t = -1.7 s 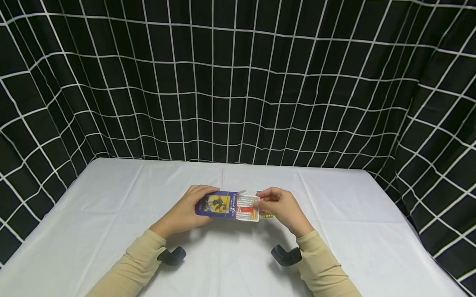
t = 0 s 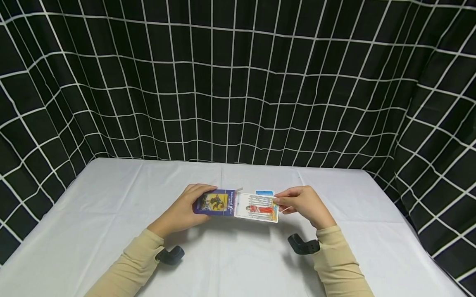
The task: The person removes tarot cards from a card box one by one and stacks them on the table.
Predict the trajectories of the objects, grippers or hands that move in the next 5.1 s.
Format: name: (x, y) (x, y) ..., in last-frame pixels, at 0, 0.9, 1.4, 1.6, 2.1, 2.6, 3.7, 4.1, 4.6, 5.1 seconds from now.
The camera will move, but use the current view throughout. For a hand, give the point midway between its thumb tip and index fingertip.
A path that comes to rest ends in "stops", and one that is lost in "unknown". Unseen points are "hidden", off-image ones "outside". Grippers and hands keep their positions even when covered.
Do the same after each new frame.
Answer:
gray tarot card with red-robed figure: (257, 208) (264, 198) (267, 194) (270, 194) (271, 196) (268, 199) (267, 203) stops
right hand: (281, 194) (289, 193) (291, 194) (290, 196) (286, 202) (283, 206) (284, 212) (284, 213) (275, 195) (261, 195)

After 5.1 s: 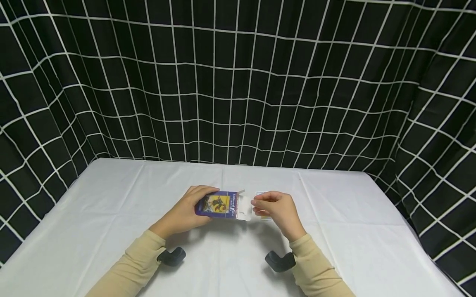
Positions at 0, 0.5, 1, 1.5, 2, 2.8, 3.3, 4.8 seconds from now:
yellow Magician tarot card: hidden hidden hidden hidden (243, 207) (246, 207) (249, 208) (261, 202)
right hand: (261, 196) (256, 199) (253, 201) (253, 201) (258, 199) (263, 196) (267, 194) (287, 194)

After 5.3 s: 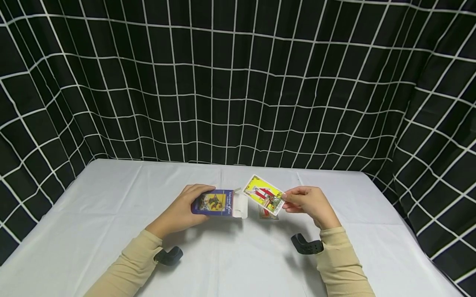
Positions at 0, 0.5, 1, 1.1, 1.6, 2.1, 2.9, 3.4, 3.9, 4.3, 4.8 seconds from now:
yellow Magician tarot card: (265, 195) (272, 192) (273, 195) (272, 196) (267, 201) (267, 202) (266, 204) (265, 197) stops
right hand: (289, 192) (291, 194) (289, 200) (288, 201) (282, 206) (282, 210) (284, 214) (282, 207) (264, 196) (255, 198) (251, 200)

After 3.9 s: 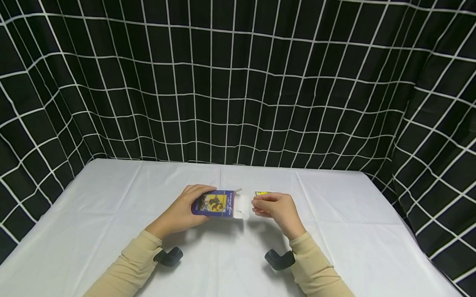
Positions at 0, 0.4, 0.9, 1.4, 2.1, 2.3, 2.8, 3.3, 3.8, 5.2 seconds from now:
white tarot card with juggler: hidden hidden hidden hidden (243, 204) (244, 204) (245, 206) (250, 205) (256, 205) (268, 193)
right hand: (263, 195) (254, 198) (251, 199) (251, 200) (262, 195) (263, 194) (263, 194) (271, 193) (280, 194) (292, 192)

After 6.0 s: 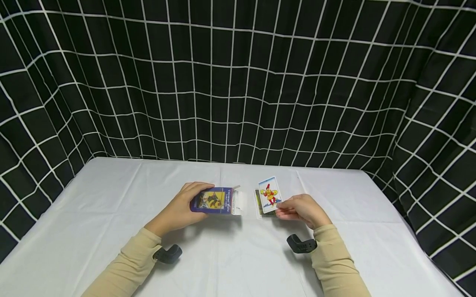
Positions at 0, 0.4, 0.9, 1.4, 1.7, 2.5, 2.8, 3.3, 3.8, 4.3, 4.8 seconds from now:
white tarot card with juggler: (270, 195) (267, 199) (266, 201) (266, 204) (266, 204) (264, 200) (264, 200) (264, 200) (264, 200) (264, 200) hidden
right hand: (284, 201) (281, 205) (282, 208) (283, 212) (283, 213) (283, 210) (277, 192) (261, 193) (254, 196) (250, 197) (257, 194)

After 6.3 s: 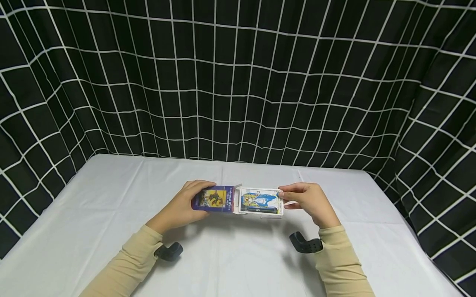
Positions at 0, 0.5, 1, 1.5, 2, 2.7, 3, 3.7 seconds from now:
blue High Priestess tarot card: (261, 201) (267, 194) (272, 190) (269, 193) (268, 196) (267, 199) stops
right hand: (286, 188) (293, 186) (294, 191) (286, 200) (285, 199) (283, 204) stops

